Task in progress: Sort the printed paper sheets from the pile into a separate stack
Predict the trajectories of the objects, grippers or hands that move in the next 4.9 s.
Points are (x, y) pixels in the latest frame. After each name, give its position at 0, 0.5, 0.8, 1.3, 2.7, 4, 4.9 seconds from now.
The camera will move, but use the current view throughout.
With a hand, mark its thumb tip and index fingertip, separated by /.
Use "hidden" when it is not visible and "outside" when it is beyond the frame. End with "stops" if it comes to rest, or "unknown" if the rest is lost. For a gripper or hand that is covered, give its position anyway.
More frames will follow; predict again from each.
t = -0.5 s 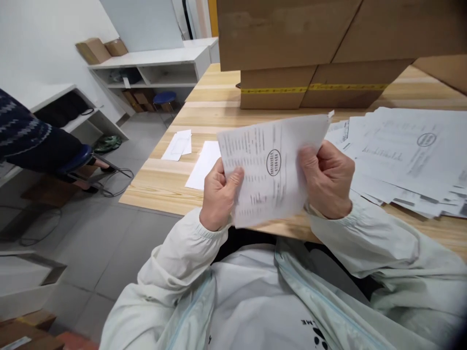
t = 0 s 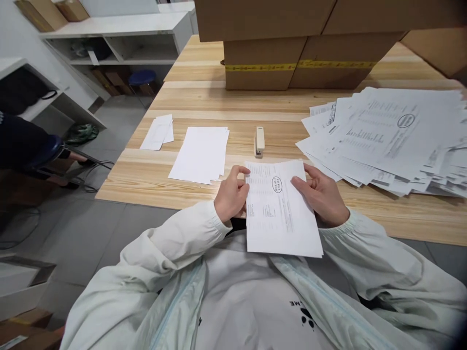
printed sheet with oval stamp: (281, 207) (286, 190) (282, 192) (281, 192) (312, 110) stops
white sheet with torn corner: hidden hidden hidden hidden hidden (176, 153) (186, 151)
left hand: (250, 189)/(251, 174) (258, 171)/(257, 164) (255, 169)/(255, 160) (253, 170)/(254, 163) (213, 188)/(211, 176) (183, 169)/(184, 160) (204, 169)/(201, 163)
right hand: (290, 177)/(291, 163) (303, 159)/(312, 143) (256, 109)/(252, 111) (240, 117)/(236, 110) unknown

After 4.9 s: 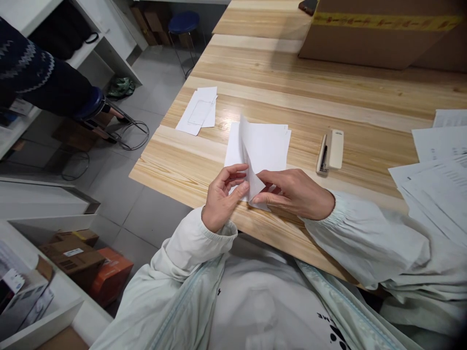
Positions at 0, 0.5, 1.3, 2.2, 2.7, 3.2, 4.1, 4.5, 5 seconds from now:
sheet with printed table: (252, 157) (258, 149) (369, 103) (433, 104) hidden hidden (318, 120) (328, 158) (378, 147)
white sheet with torn corner: (233, 151) (225, 165) (245, 155) (251, 179) (241, 183) (246, 195) hidden hidden hidden
left hand: (252, 182)/(246, 168) (229, 159)/(232, 154) (238, 174)/(231, 161) (229, 172)/(232, 178) (219, 176)/(224, 178) (242, 168)/(245, 171) (247, 190)/(254, 182) (271, 155)/(261, 152) (292, 167)/(282, 144)
right hand: (250, 196)/(258, 191) (258, 192)/(254, 197) (424, 136)/(420, 159) outside unknown

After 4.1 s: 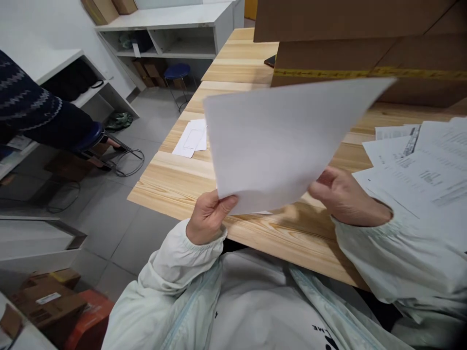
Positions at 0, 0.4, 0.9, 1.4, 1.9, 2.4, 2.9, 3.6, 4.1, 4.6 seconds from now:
sheet with printed table: (281, 141) (295, 167) (321, 156) (327, 238) (339, 230) (338, 226) (341, 232) (322, 224) outside (427, 181)
left hand: (236, 197)/(242, 191) (250, 167)/(244, 166) (266, 175)/(257, 159) (293, 224)/(305, 226) (298, 213)/(309, 211) (298, 210)/(310, 208) (297, 208)/(308, 204) (285, 218)/(294, 224) (265, 207)/(273, 198) (257, 226)/(251, 204)
right hand: (299, 178)/(286, 168) (286, 180)/(283, 176) (304, 180)/(300, 174) (348, 216)/(341, 198) (361, 216)/(363, 191) (378, 213)/(377, 187) (283, 136)/(276, 134) (393, 160)/(382, 142) outside (360, 193)/(352, 180)

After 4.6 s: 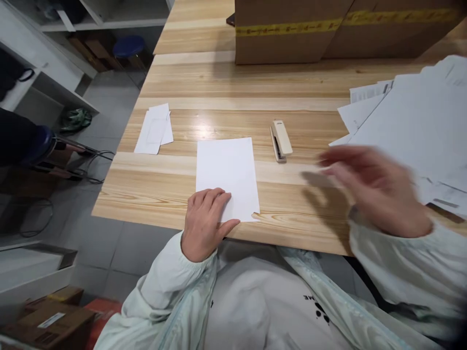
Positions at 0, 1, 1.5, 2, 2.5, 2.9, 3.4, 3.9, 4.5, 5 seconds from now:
sheet with printed table: (228, 177) (229, 214) (226, 213) (228, 207) (229, 208) (229, 209) (229, 209) (220, 206) (222, 202) (243, 246)
white sheet with torn corner: hidden hidden hidden hidden hidden hidden hidden hidden (212, 240) (235, 285)
left hand: (239, 217)/(230, 195) (189, 239)/(202, 243) (224, 225)/(220, 236) (224, 213)/(214, 222) (219, 214)/(212, 221) (220, 213)/(213, 222) (217, 214)/(212, 222) (225, 223)/(216, 216) (237, 251)/(234, 244) (211, 275)/(217, 250)
right hand: (335, 167)/(327, 154) (237, 221)/(229, 219) (220, 205)/(221, 232) (230, 208)/(219, 217) (233, 211)/(220, 219) (232, 212)/(221, 219) (224, 214)/(225, 222) (217, 240)/(211, 213) (234, 241)/(215, 229) (286, 269)/(270, 259)

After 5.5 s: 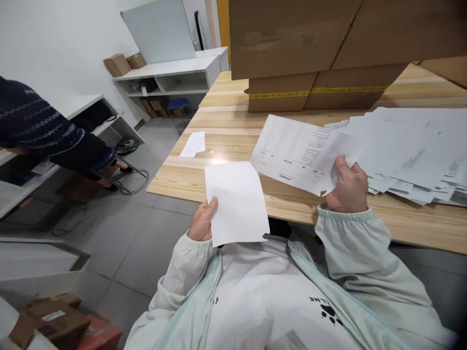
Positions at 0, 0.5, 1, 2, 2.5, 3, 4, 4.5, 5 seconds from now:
sheet with printed table: (303, 154) (304, 127) (343, 121) (264, 151) (279, 158) (282, 154) (280, 158) (304, 149) (303, 193)
white sheet with torn corner: (236, 202) (232, 176) (235, 180) hidden hidden hidden hidden hidden hidden
left hand: (221, 194)/(224, 196) (219, 166)/(222, 169) (225, 167)/(227, 171) (246, 163)/(247, 166) (257, 156)/(255, 153) (262, 153)/(257, 148) (256, 153)/(255, 155) (269, 155)/(255, 142) (277, 180)/(280, 177)
right hand: (338, 157)/(335, 153) (333, 120)/(334, 118) (378, 112)/(381, 110) (288, 189)/(299, 156) (294, 160)/(292, 157) (290, 156)/(290, 155) (290, 159)/(291, 157) (318, 147)/(320, 146) (315, 171)/(320, 160)

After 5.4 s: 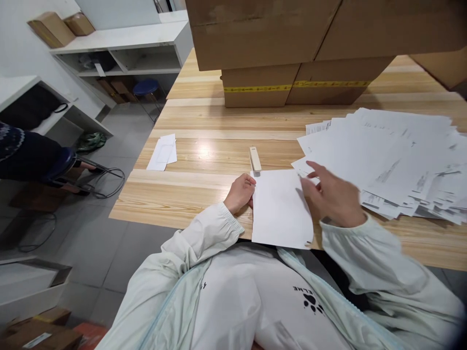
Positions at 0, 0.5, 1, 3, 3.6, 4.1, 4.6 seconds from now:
sheet with printed table: (282, 207) (279, 215) (275, 217) (356, 161) stops
small paper slip: (161, 153) (161, 153) (161, 153) (167, 148) (169, 147) (167, 146) (248, 181)
left hand: (254, 191)/(255, 183) (254, 189)/(254, 181) (249, 194)/(247, 189) (171, 163)/(164, 150) (173, 161)/(161, 148) (169, 160)/(161, 152) (228, 205)/(234, 186)
right hand: (304, 178)/(308, 161) (236, 145)/(234, 145) (251, 139)/(250, 128) (348, 188)/(354, 170) (231, 224)/(224, 218) (231, 224)/(223, 220) (235, 185)/(229, 176)

